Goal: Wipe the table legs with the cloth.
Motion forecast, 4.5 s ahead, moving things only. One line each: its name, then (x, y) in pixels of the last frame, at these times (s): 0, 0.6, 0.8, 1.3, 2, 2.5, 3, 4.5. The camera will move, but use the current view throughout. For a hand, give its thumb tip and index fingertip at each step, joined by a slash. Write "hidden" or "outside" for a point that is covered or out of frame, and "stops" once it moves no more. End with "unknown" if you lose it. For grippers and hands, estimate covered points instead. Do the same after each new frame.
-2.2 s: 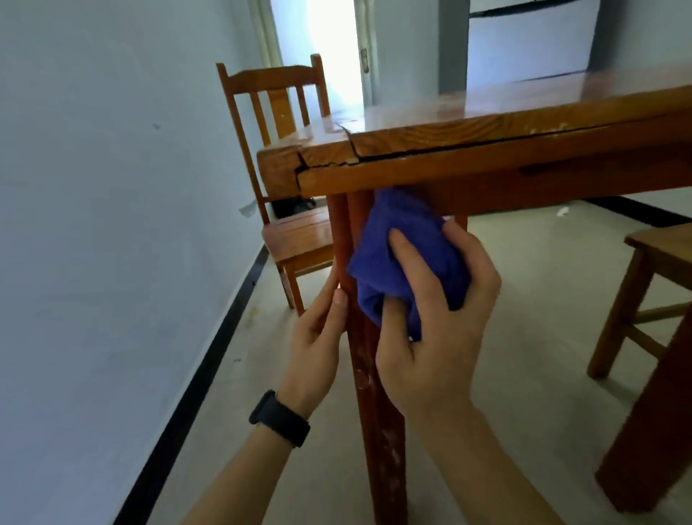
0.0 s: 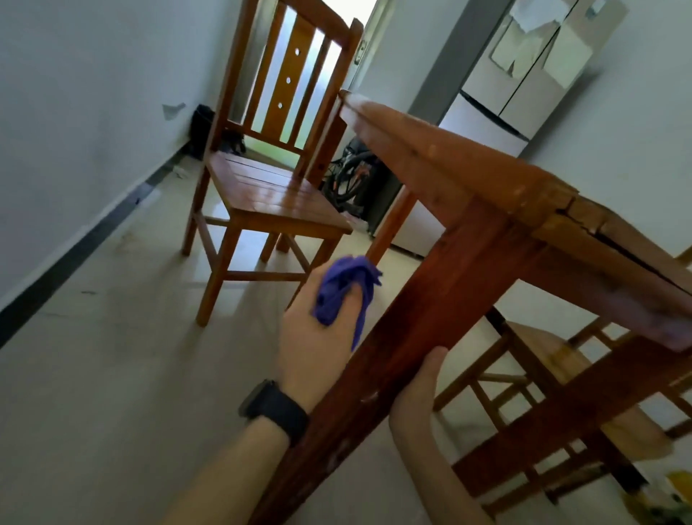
blue cloth: (346, 290) (323, 353) (377, 341) (374, 357) outside (462, 361) (364, 482) (407, 404)
left hand: (356, 284)/(352, 264) (329, 355)/(330, 332) (388, 347)/(380, 313) (376, 361)/(372, 332) (309, 478)/(319, 491) (339, 378)/(336, 351) (357, 378)/(366, 362) (381, 381)/(392, 368)
right hand: (446, 340)/(409, 332) (423, 362)/(389, 345) (398, 381)/(401, 355) (388, 420)/(412, 383) (331, 519)/(327, 500) (448, 387)/(485, 367) (362, 500)/(374, 451) (407, 410)/(410, 375)

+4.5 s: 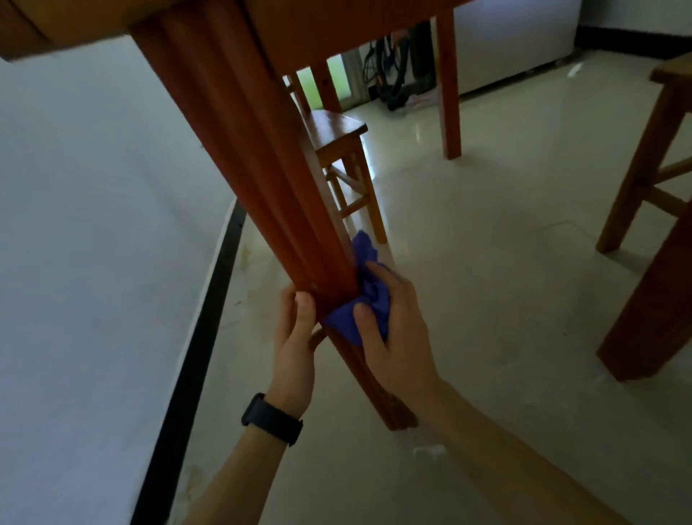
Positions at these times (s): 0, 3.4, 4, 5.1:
blue cloth: (365, 294) (384, 413) (388, 416) (360, 363)
left hand: (309, 288)/(320, 268) (340, 344)/(333, 321) (374, 405)/(372, 406) (353, 369)/(349, 352)
right hand: (357, 303)/(365, 261) (402, 396)/(404, 412) (396, 426)/(389, 394) (388, 444)/(394, 374)

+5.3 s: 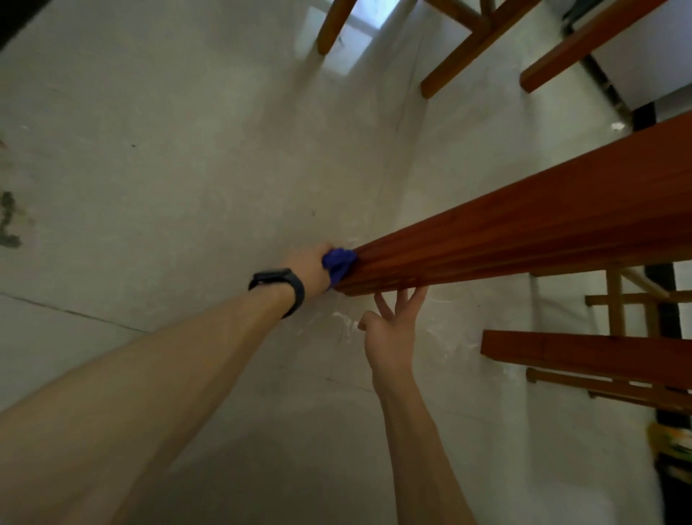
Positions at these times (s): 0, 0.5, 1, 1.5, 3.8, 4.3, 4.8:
blue cloth: (338, 263) (308, 325) (345, 352) outside (621, 215) (650, 277) hidden
left hand: (334, 260)/(334, 254) (318, 305)/(320, 302) (343, 268)/(334, 277) (498, 170)/(503, 181) unknown
right hand: (366, 320)/(427, 271) (367, 314)/(420, 272) (334, 342)/(333, 340) (625, 267)/outside (614, 217)/(611, 208) (625, 261)/(602, 238) unknown

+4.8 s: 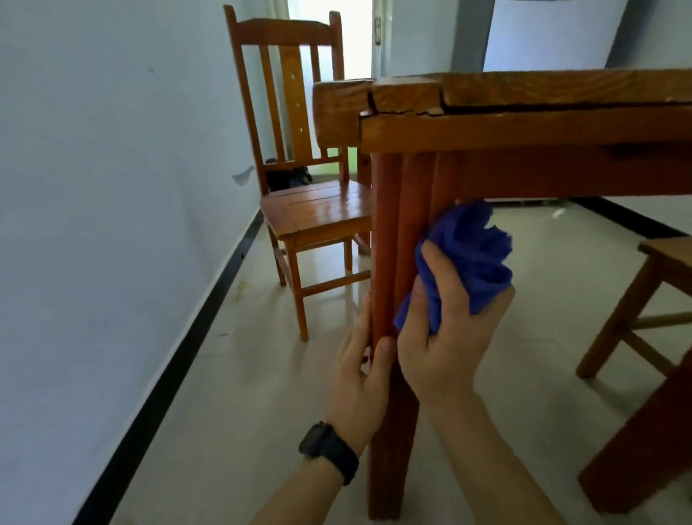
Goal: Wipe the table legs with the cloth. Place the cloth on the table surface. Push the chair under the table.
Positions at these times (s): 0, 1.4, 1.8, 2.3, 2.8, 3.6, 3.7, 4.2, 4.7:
blue cloth: (463, 262) hidden hidden hidden (518, 8) (553, 27) stops
wooden slat-back chair: (665, 271) (665, 271) (665, 271) (665, 271) (665, 271) (665, 271) (665, 271) (665, 271) outside
left hand: (392, 331)/(376, 300) outside/(630, 486) unknown

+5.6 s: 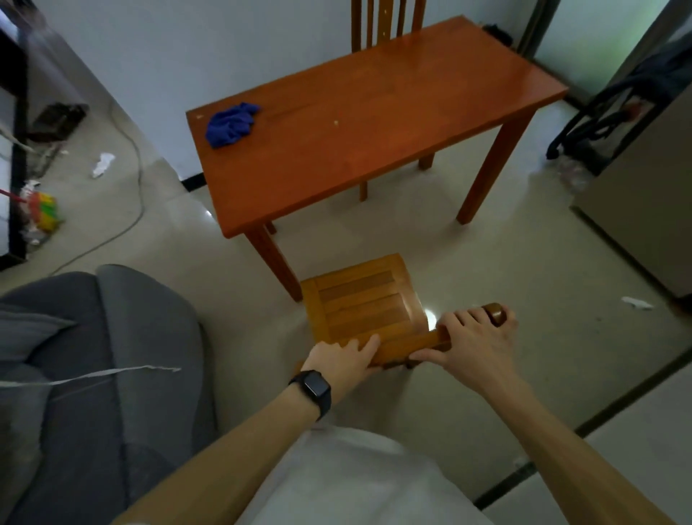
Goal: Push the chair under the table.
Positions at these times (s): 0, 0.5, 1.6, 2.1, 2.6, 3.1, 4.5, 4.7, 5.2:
wooden slat-back chair: (373, 330) (391, 277) (427, 187) (416, 171) (423, 164) stops
left hand: (381, 365)/(377, 331) (396, 278)/(391, 255) (444, 143)/(425, 141) (425, 130)/(405, 128) (417, 108)/(408, 136) (524, 31)/(510, 42) outside outside outside
right hand: (410, 348)/(440, 333) (427, 263)/(446, 256) (470, 119)/(472, 123) (449, 104)/(453, 108) (464, 96)/(451, 96) (572, 7)/(559, 13) outside outside outside

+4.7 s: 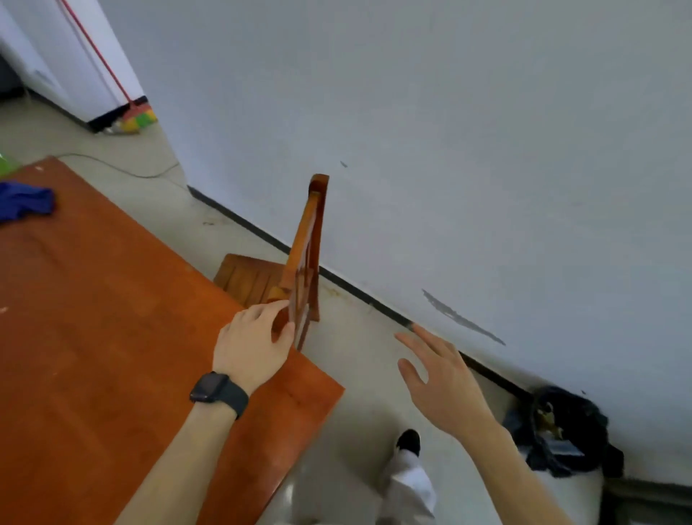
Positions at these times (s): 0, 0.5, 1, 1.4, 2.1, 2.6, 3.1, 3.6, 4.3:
wooden slat-back chair: (290, 276) (292, 263) (283, 257) (256, 231) (204, 221) (203, 219) (201, 215) (190, 211) (192, 225)
left hand: (291, 322)/(287, 302) (305, 266)/(288, 262) (297, 246)/(277, 262) (277, 200)/(267, 215) (216, 178)/(208, 196) (208, 170)/(210, 200) (196, 165)/(208, 199) (178, 180)/(201, 185) (177, 201)/(193, 205)
right hand: (403, 360)/(399, 330) (361, 225)/(343, 213) (304, 201)/(308, 205) (260, 162)/(260, 173) (177, 154)/(183, 165) (175, 162)/(174, 170) (175, 165)/(183, 170) (161, 162)/(168, 159) (152, 182)/(162, 179)

